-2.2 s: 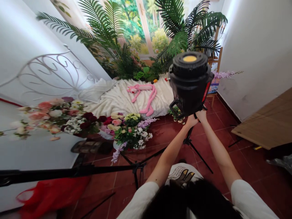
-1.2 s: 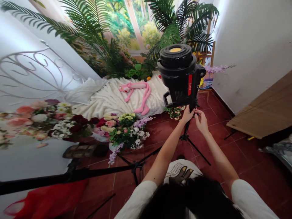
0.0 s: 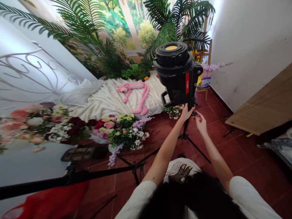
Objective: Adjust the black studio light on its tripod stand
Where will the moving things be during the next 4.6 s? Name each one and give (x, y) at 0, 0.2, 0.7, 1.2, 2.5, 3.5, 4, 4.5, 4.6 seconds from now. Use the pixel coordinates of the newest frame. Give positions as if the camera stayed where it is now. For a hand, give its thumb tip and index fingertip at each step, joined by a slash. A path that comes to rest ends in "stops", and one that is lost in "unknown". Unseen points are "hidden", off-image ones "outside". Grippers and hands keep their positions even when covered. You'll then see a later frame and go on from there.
black LED studio light with red label: (175, 73) (175, 73) (175, 73) (175, 73) (155, 102) (155, 102) (155, 102) hidden hidden
left hand: (195, 106)/(193, 105) (195, 107)/(193, 105) (195, 107)/(193, 106) (195, 107)/(193, 105) (183, 117)/(184, 118) (66, 177)/(67, 185) (39, 188)/(62, 174) (44, 186)/(65, 174) (44, 186)/(65, 173)
right hand: (196, 116)/(195, 111) (194, 117)/(196, 112) (193, 113)/(195, 114) (193, 111)/(196, 118) (185, 119)/(185, 125) (108, 149)/(120, 149) (85, 158)/(94, 158) (81, 162)/(75, 165) (82, 161)/(74, 165)

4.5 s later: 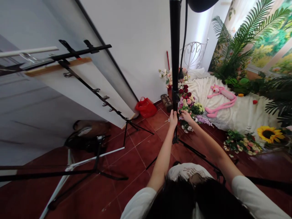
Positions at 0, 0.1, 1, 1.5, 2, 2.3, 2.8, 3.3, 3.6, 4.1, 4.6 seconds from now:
black studio light with dome reflector: (202, 5) (202, 5) (202, 5) (202, 5) (202, 5) (202, 5) (202, 5) (204, 3) (191, 6) (202, 20) (205, 28)
left hand: (175, 111)/(177, 113) (175, 111)/(178, 113) (175, 111)/(178, 112) (175, 111)/(178, 112) (175, 111)/(178, 112) (176, 111)/(178, 112) (176, 111)/(178, 113) (176, 111)/(178, 111) (178, 113)/(177, 111) (179, 115)/(177, 112) (180, 115)/(178, 111)
right hand: (181, 114)/(179, 112) (182, 113)/(179, 111) (180, 112)/(179, 112) (180, 111)/(178, 109) (183, 113)/(179, 110) (183, 115)/(180, 112) (176, 113)/(179, 105) (168, 94)/(171, 94) (168, 98)/(171, 101) (169, 104)/(172, 101) (171, 113)/(175, 106)

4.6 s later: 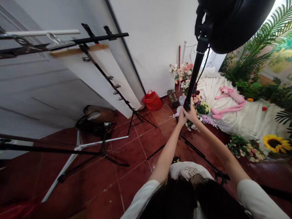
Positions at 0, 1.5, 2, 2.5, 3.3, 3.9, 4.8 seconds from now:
black studio light with dome reflector: (235, 23) (238, 24) (237, 25) (237, 24) (235, 24) (207, 20) hidden
left hand: (189, 112)/(187, 108) (189, 110)/(187, 109) (189, 110)/(187, 109) (189, 110)/(187, 109) (189, 110)/(187, 109) (196, 123)/(190, 119) outside
right hand: (182, 108)/(185, 102) (188, 106)/(189, 106) unknown

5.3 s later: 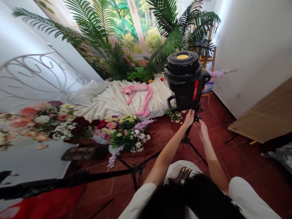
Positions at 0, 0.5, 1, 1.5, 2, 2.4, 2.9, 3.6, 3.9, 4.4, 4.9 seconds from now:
black LED studio light with red label: (185, 79) (184, 80) (183, 79) (182, 79) (180, 79) (183, 82) (183, 75) (186, 50) (185, 53) stops
left hand: (193, 110)/(195, 109) (193, 110)/(195, 111) (193, 110)/(196, 112) (193, 110)/(194, 112) (193, 110)/(195, 111) (195, 112)/(195, 114) (195, 108)/(196, 111) (198, 100)/(199, 101) stops
right hand: (199, 120)/(199, 120) (201, 116)/(197, 122) (199, 117)/(199, 118) (196, 118)/(198, 120) (202, 115)/(204, 111) (193, 119)/(196, 113) (194, 118)/(195, 114) (197, 122)/(198, 119) (198, 120)/(198, 119) (198, 117)/(202, 123) (200, 116)/(198, 123)

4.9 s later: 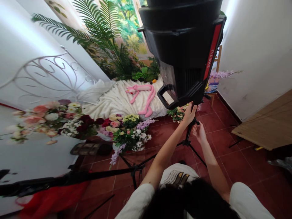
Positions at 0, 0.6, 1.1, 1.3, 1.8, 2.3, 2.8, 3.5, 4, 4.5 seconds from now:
black LED studio light with red label: (182, 54) (179, 51) (175, 51) (173, 50) (173, 51) (177, 50) (194, 50) (197, 47) (198, 45) (199, 47)
left hand: (196, 105)/(198, 105) (193, 109)/(197, 113) (192, 109)/(196, 112) (192, 109)/(196, 112) (197, 117)/(193, 113) (199, 119)/(196, 116) (206, 115)/(202, 110) (198, 116)/(194, 112) (190, 95)/(193, 85) (189, 96)/(189, 85)
right hand: (199, 120)/(197, 128) (197, 121)/(195, 126) (196, 120)/(198, 129) (198, 119)/(197, 130) (199, 120)/(196, 131) (200, 119)/(194, 124) (206, 115)/(200, 120) stops

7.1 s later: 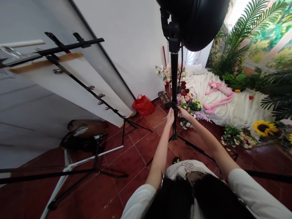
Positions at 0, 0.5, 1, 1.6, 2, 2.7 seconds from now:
black studio light with dome reflector: (197, 22) (197, 22) (197, 21) (196, 18) (197, 16) (195, 13)
right hand: (176, 106)/(178, 111) (179, 107)/(179, 110) (180, 109)/(177, 106) (181, 110)/(180, 108) (177, 103)/(175, 102) (174, 113)/(174, 105)

